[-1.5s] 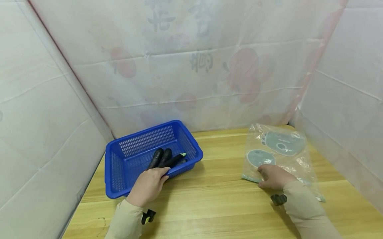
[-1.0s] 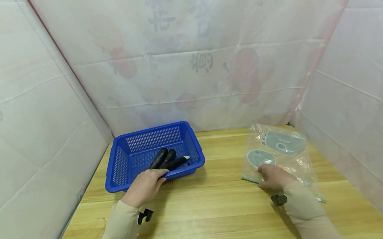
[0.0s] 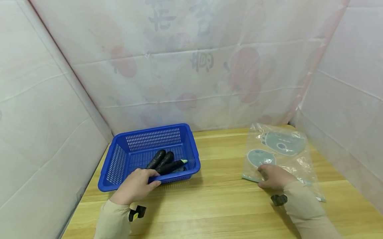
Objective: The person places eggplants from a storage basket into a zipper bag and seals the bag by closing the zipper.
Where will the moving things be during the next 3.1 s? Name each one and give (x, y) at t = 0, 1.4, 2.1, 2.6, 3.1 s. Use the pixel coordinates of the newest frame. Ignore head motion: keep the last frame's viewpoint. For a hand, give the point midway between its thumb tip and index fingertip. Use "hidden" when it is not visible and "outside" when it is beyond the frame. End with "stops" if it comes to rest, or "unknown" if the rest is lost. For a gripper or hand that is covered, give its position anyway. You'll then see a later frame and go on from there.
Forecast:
left hand: (165, 181) (159, 167) (161, 166) (164, 166) (166, 172)

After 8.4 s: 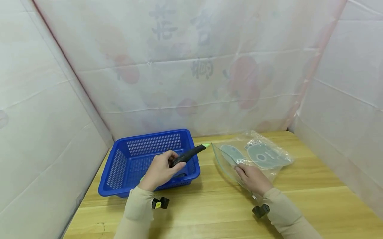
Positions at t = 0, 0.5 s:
dark eggplant with green stem: (186, 157) (194, 159)
left hand: (188, 164) (196, 164)

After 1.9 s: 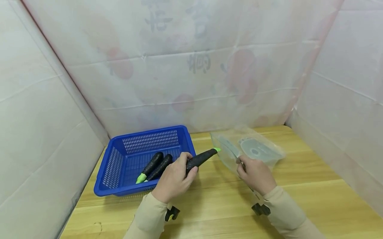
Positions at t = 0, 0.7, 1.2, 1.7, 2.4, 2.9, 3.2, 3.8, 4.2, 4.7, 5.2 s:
clear zipper bag with blue print: (245, 153) (239, 155) (238, 155) (238, 155) (234, 157) (234, 158) (232, 160) stops
dark eggplant with green stem: (198, 160) (198, 160) (201, 160) (202, 159) (210, 169) (217, 171) (220, 172) (221, 172) stops
left hand: (200, 163) (204, 163) (204, 161) (202, 159) (213, 169) (219, 172) (223, 175) (224, 176) (226, 178) stops

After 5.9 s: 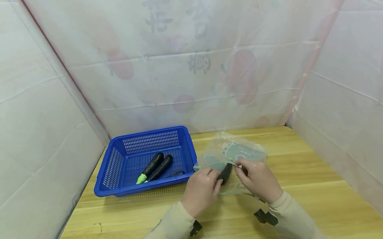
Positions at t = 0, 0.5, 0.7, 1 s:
left hand: (226, 179) (211, 167) (200, 160) (188, 156)

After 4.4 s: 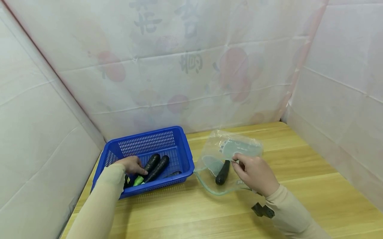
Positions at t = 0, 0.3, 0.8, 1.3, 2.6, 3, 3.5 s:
dark eggplant with green stem: (148, 167) (148, 167) (148, 167) (149, 166) (147, 161) (146, 157) (149, 149)
left hand: (149, 173) (148, 175) (148, 175) (148, 174) (147, 164) (145, 162) (147, 153)

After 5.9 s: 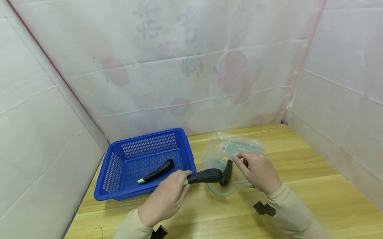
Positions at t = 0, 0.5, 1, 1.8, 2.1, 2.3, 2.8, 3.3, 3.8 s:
dark eggplant with green stem: (203, 177) (206, 179) (208, 180) (211, 178) (211, 177) (212, 178) (214, 178) (216, 178) (219, 176)
left hand: (197, 180) (202, 183) (204, 183) (207, 181) (208, 181) (209, 182) (212, 183) (215, 183) (219, 184)

